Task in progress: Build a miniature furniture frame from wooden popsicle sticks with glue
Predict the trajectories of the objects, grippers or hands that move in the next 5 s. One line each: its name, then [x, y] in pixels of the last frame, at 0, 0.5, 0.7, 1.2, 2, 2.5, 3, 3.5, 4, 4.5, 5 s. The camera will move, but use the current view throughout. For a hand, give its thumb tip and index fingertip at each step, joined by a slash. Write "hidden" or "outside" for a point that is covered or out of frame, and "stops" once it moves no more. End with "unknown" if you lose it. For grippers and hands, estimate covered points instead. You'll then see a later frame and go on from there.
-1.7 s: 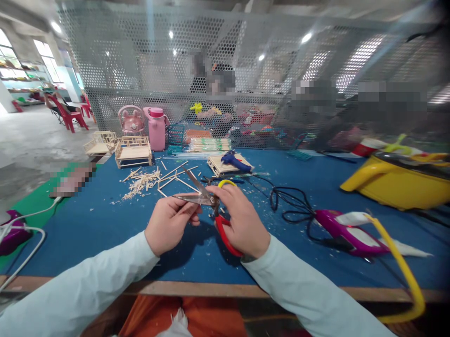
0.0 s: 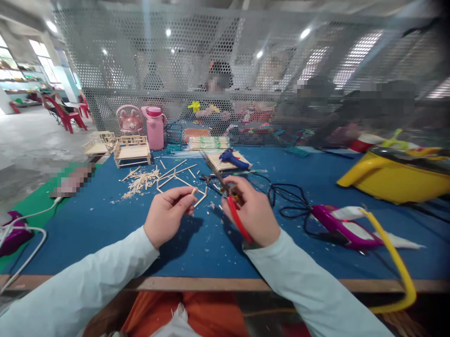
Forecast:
red and yellow handled scissors: [226, 189] [265, 212] stops
short wooden stick piece: [193, 192] [187, 188] hidden hidden hidden [187, 209] [189, 210] [191, 208] hidden hidden hidden
left hand: [198, 196]/[198, 191] [192, 185]/[190, 187] [194, 193]/[194, 194] [180, 199]/[188, 186] [178, 208]/[188, 202] [181, 209]/[194, 191] [187, 215]/[191, 184] [190, 212]/[196, 199] [189, 210]/[197, 206] [187, 209]/[197, 207] [191, 210]/[195, 206]
right hand: [227, 201]/[223, 185] [272, 218]/[265, 209] [225, 203]/[216, 196] [195, 206]/[195, 207] [211, 211]/[212, 213] [200, 209]/[201, 210] [193, 209]/[191, 211] stops

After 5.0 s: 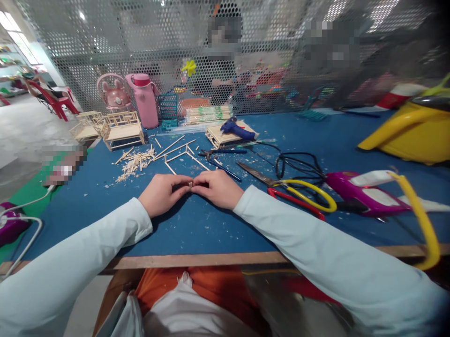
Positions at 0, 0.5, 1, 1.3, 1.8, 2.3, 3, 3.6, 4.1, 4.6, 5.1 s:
short wooden stick piece: hidden hidden hidden [182, 172] [193, 178] [187, 172] [144, 147] hidden hidden [186, 189] [186, 187]
left hand: [190, 188]/[195, 184] [190, 184]/[191, 184] [189, 186]/[190, 186] [183, 168]/[183, 170] [191, 178]/[190, 181] [187, 173]/[187, 177] [144, 154]/[149, 162] [180, 183]/[178, 190] [173, 192]/[187, 185] [186, 194]/[187, 192] [187, 191]/[186, 193]
right hand: [191, 188]/[190, 191] [201, 179]/[197, 176] [218, 173]/[208, 158] [203, 173]/[200, 169] [196, 181]/[192, 185] [214, 170]/[213, 166] [198, 180]/[187, 169] [201, 183]/[194, 184] [204, 171]/[201, 171] [190, 189]/[188, 191] [186, 189]/[185, 190]

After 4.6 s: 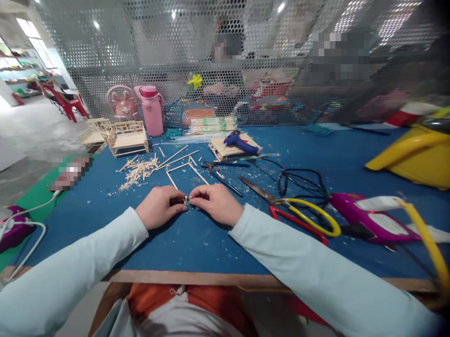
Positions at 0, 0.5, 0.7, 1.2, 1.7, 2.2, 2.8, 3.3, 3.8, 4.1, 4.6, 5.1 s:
short wooden stick piece: [158, 195] [158, 195] [158, 195] [158, 195] [158, 195] [158, 195] [158, 195] [158, 195] [160, 193] [161, 198] [171, 190] [185, 200]
left hand: [187, 206]/[188, 203] [188, 203]/[187, 205] [188, 203]/[186, 205] [188, 203]/[185, 205] [180, 201]/[184, 195] [177, 200]/[188, 197] [175, 199]/[188, 196] [146, 150]/[148, 142] [161, 192]/[160, 196] [160, 198]/[162, 201] [172, 192]/[175, 197] [187, 201]/[185, 198]
right hand: [191, 201]/[189, 203] [187, 200]/[186, 201] [186, 200]/[186, 201] [185, 201]/[185, 201] [186, 201]/[183, 200] [187, 200]/[183, 201] [188, 201]/[184, 201] [210, 173]/[211, 180] [199, 188]/[202, 193] [198, 193]/[202, 200] [195, 194]/[196, 195] [189, 201]/[187, 200]

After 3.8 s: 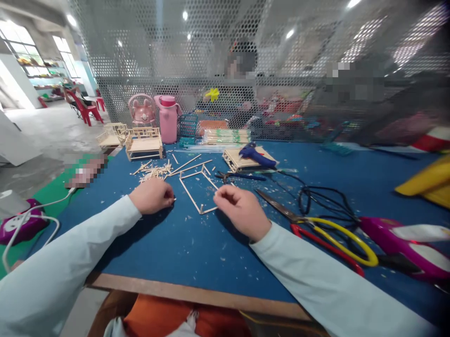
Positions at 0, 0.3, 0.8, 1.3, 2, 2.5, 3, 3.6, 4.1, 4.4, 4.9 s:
short wooden stick piece: [174, 199] [174, 204] [187, 197] [201, 209] [202, 210] [202, 210] [199, 226] [200, 209] [192, 198] [199, 207] [202, 210]
left hand: [172, 199]/[170, 203] [171, 204]/[172, 208] [185, 199]/[187, 205] [200, 211]/[198, 207] [201, 210]/[203, 200] [197, 206]/[199, 196] [189, 224]/[198, 228] [193, 203]/[194, 204] [195, 196]/[188, 198] [201, 208]/[195, 204] [198, 210]/[200, 200]
right hand: [215, 197]/[217, 204] [212, 203]/[217, 211] [209, 204]/[210, 205] [201, 211]/[199, 210] stops

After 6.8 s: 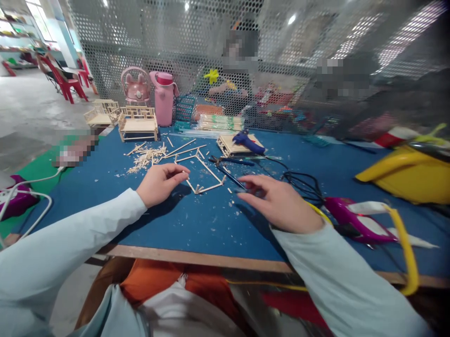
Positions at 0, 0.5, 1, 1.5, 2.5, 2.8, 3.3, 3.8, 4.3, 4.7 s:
red and yellow handled scissors: hidden [276, 198] [261, 229] [252, 233] [253, 239] [277, 207] [276, 202] [270, 200] stops
blue hot glue gun: [247, 143] [247, 143] [247, 143] [247, 143] [247, 143] [247, 143] [247, 143] [244, 139] [260, 132] [268, 131]
short wooden stick piece: [187, 174] [200, 178] [228, 191] [231, 198] [235, 205] [191, 188] [183, 158] [182, 170] [202, 183] [192, 168]
left hand: [188, 175]/[189, 175] [202, 183]/[199, 175] [226, 192]/[221, 194] [226, 200]/[226, 201] [232, 207]/[232, 210] [192, 188]/[190, 191] [182, 162]/[184, 165] [187, 173]/[184, 179] [200, 193]/[202, 191] [200, 177]/[191, 177]
right hand: [240, 194]/[236, 181] [286, 215]/[277, 197] [260, 245]/[239, 223] [260, 263]/[223, 221] [256, 260]/[224, 234] [266, 225]/[269, 208] [275, 204]/[271, 190] [249, 151]/[247, 144] [254, 141]/[253, 139] [259, 142]/[254, 146]

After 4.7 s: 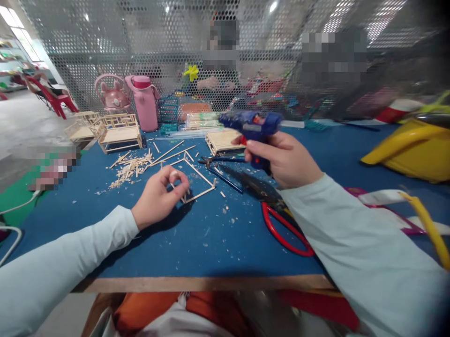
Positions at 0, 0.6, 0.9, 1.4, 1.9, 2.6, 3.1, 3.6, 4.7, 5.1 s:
blue hot glue gun: [253, 124] [215, 184] [216, 184] [215, 183] [224, 180] [263, 215] [218, 225] [216, 224] [228, 137] [231, 141]
rectangular wooden stick frame: [188, 180] [182, 181] [183, 181] [183, 181] [184, 180] [170, 181] [174, 183] [175, 183] [176, 181] [174, 178]
short wooden stick piece: [176, 175] [158, 169] [159, 168] [160, 169] [175, 175] hidden hidden hidden [159, 175] [166, 187]
left hand: [185, 184]/[175, 185] [172, 179]/[157, 179] [173, 182]/[158, 180] [173, 181]/[159, 180] [174, 180]/[170, 183] [169, 190]/[170, 197] [176, 192]/[175, 199] [174, 192]/[174, 200] [177, 184]/[155, 186] [191, 189]/[163, 195]
right hand: [244, 139]/[241, 143] [224, 191]/[225, 200] [222, 191]/[228, 201] [222, 192]/[230, 200] [232, 188]/[236, 199] [269, 231]/[249, 216] [232, 232]/[214, 208] [232, 233]/[213, 200] [232, 142]/[231, 134] [188, 196]/[182, 187]

